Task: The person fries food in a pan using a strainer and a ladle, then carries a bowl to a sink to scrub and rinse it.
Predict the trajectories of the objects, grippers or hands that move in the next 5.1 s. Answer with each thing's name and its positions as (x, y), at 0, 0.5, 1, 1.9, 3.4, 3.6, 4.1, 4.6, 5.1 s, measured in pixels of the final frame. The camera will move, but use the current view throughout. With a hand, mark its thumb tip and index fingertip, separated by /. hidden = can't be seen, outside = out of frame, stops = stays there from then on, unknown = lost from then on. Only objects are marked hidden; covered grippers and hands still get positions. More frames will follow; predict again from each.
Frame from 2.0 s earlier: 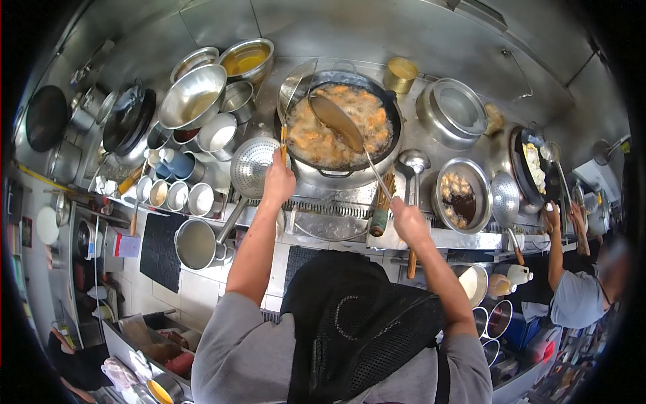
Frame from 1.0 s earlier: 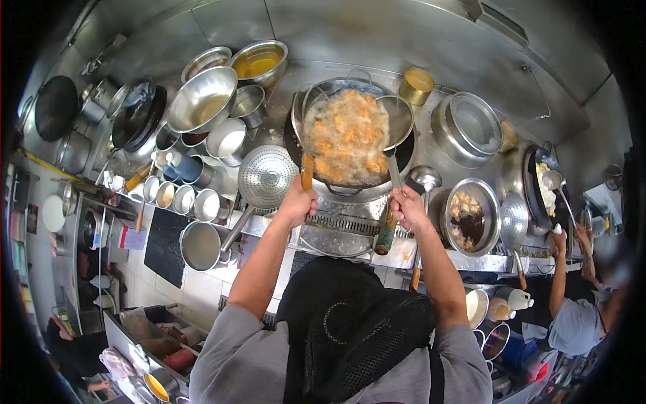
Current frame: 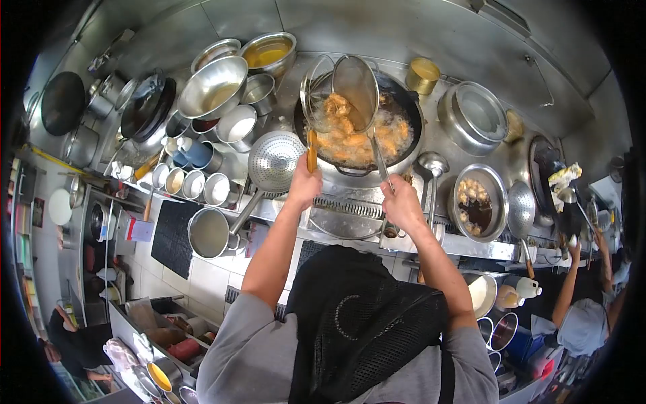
wire spider strainer with wooden handle: (323, 93) (301, 93) (308, 87) (313, 75) (312, 83) (318, 88) (312, 95) (312, 75) (330, 103)
fine mesh skimmer with metal handle: (355, 93) (357, 104) (356, 105) (374, 106) (400, 99) (396, 100) (389, 91) (377, 88) (371, 102)
left hand: (319, 171)/(313, 152) (295, 180)/(285, 156) (296, 173)/(288, 150) (304, 167)/(293, 143) (299, 171)/(290, 148) (306, 177)/(296, 154) (303, 186)/(292, 164) (296, 160)/(287, 137) (292, 180)/(288, 156)
right hand: (382, 181)/(384, 187) (396, 188)/(398, 188) (395, 194)/(397, 196) (409, 198)/(412, 200) (427, 177)/(430, 180) (420, 175)/(423, 178) (426, 181)/(430, 182) (417, 181)/(417, 182) (408, 192)/(412, 195)

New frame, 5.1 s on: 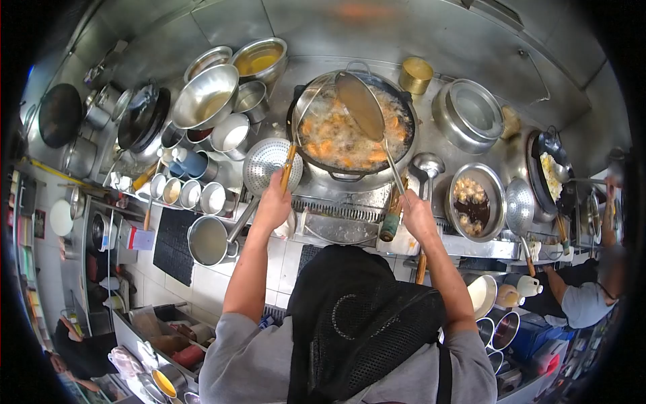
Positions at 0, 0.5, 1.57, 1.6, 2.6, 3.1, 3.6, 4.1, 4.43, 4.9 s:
wire spider strainer with wooden handle: (319, 109) (303, 94) (319, 104) (318, 104) (303, 95) (303, 95) (326, 84) (345, 80) (368, 83) (362, 84)
fine mesh skimmer with metal handle: (360, 106) (406, 103) (356, 95) (356, 96) (338, 123) (352, 126) (411, 104) (492, 200) (487, 202) (485, 201)
left hand: (284, 188)/(279, 164) (288, 174)/(282, 152) (307, 178)/(298, 157) (307, 177)/(298, 156) (292, 187)/(282, 163) (289, 184)/(279, 160) (297, 177)/(291, 153) (321, 177)/(309, 155) (330, 180)/(323, 157) (331, 177)/(323, 155)
right hand: (402, 196)/(406, 198) (431, 175)/(432, 180) (394, 182)/(396, 183) (393, 183)/(396, 184) (397, 218)/(394, 211) (404, 224)/(407, 226) (422, 214)/(423, 218) (467, 277)/(462, 282) (472, 274)/(472, 278) (469, 273)/(467, 279)

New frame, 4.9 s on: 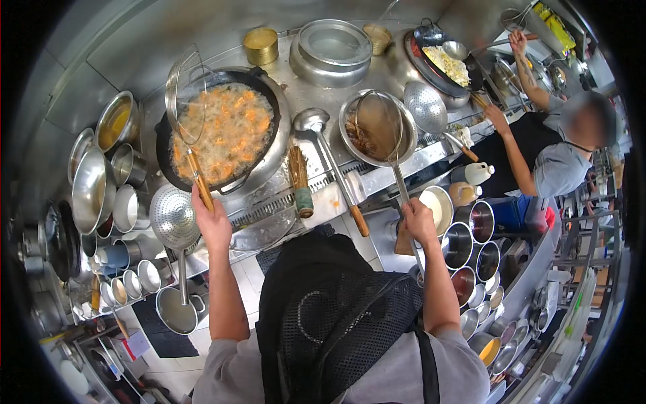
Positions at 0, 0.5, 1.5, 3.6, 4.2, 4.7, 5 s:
wire spider strainer with wooden handle: (186, 97) (292, 103) (373, 135) hidden hidden hidden hidden
fine mesh skimmer with metal handle: (378, 125) (425, 102) (382, 130) hidden hidden hidden hidden
large steel mixing bowl: (92, 191) (92, 191) (92, 191) hidden (57, 300) (101, 385) outside
left hand: (214, 198)/(196, 183) (302, 201)/(290, 180) (313, 272)/(322, 260) outside outside outside outside
right hand: (404, 201)/(407, 206) (416, 213)/(412, 218) (387, 193)/(390, 176) (63, 251)/(65, 243) (66, 313)/(67, 308) (95, 378)/(95, 377) (101, 399)/(101, 398)

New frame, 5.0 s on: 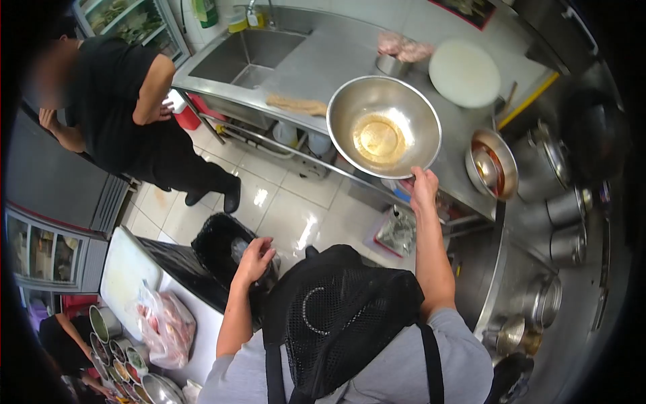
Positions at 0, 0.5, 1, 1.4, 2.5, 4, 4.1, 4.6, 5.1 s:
large steel mixing bowl: (384, 127) (302, 43) (240, 54) (249, 78) (231, 51) (248, 76) (253, 83) stops
plastic tub of yellow detergent: (236, 19) (236, 19) (236, 19) (236, 19) (233, 37) (228, 20) stops
blue and green sponge: hidden hidden hidden (232, 14) (246, 38) (265, 83) (260, 83) (254, 89) (266, 89)
left hand: (273, 248)/(270, 237) (254, 61)/(251, 56) (216, 26)/(215, 27) (236, 31)/(236, 32) (228, 42)/(226, 39) (231, 73)/(225, 74) (231, 84)/(226, 83) stops
right hand: (414, 165)/(411, 163) (338, 74)/(336, 74) (262, 63)/(264, 65) (263, 84)/(266, 87) (237, 36)/(244, 30) (259, 81)/(266, 78) (256, 82)/(262, 76) (254, 86)/(255, 84) (262, 90)/(263, 88)

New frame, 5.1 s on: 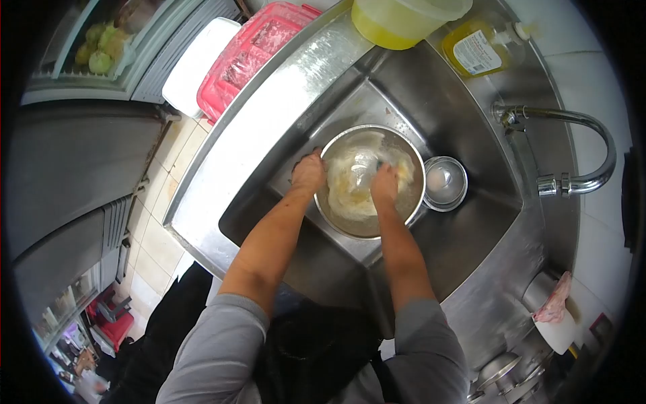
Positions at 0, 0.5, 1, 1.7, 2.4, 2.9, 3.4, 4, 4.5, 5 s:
large steel mixing bowl: (369, 182) (369, 181) (370, 180) (363, 201) (349, 193) (360, 173) (368, 178) (372, 178) (371, 181) (371, 190)
blue and green sponge: (384, 168) (359, 191) (351, 155) (357, 141) (400, 163) (394, 169) (348, 155) (341, 188) (342, 167) (344, 201)
left hand: (323, 162)/(319, 154) (323, 162)/(317, 155) (322, 161)/(318, 155) (334, 162)/(335, 154) (345, 159)/(351, 153) (321, 141)/(314, 133) (323, 156)/(314, 151) (328, 150)/(322, 147) (327, 154)/(321, 152) (331, 157)/(324, 155)
right hand: (377, 172)/(381, 167) (361, 189)/(366, 182) (354, 156)/(355, 145) (365, 147)/(379, 132) (393, 162)/(399, 152) (396, 173)/(403, 154) (346, 157)/(346, 148) (351, 174)/(342, 175) (338, 176)/(339, 163) (338, 207)/(346, 195)

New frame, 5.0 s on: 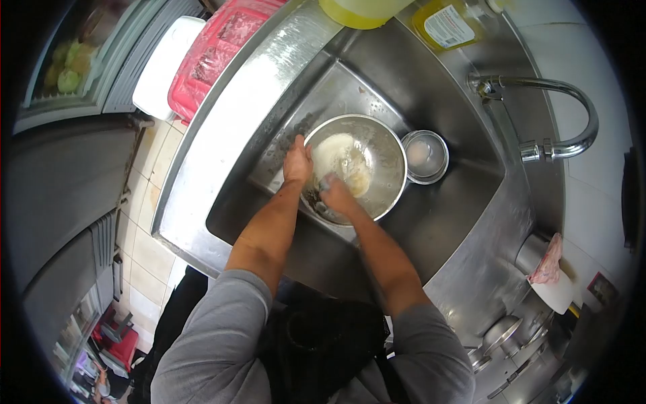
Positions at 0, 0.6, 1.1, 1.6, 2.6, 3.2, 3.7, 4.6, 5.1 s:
large steel mixing bowl: (352, 170) (351, 171) (352, 172) (346, 168) (345, 146) (343, 147) (345, 143) (346, 156) (343, 152)
blue and green sponge: (327, 184) (334, 142) (335, 138) (344, 122) (352, 145) (337, 155) (353, 157) (383, 109) (383, 117)
left hand: (309, 142)/(302, 140) (308, 141)/(304, 140) (314, 141)/(308, 139) (328, 129)/(329, 123) (303, 123)/(302, 113) (305, 115)/(297, 116) (305, 115)/(301, 115) (319, 129)/(318, 125) (313, 125)/(313, 120)
right hand: (322, 190)/(328, 177) (329, 150)/(330, 139) (322, 141)/(337, 127) (346, 119)/(349, 107) (367, 154)/(372, 141) (340, 155)/(351, 139) (347, 157)/(352, 152) (377, 113)/(386, 101) (379, 123)/(389, 106)

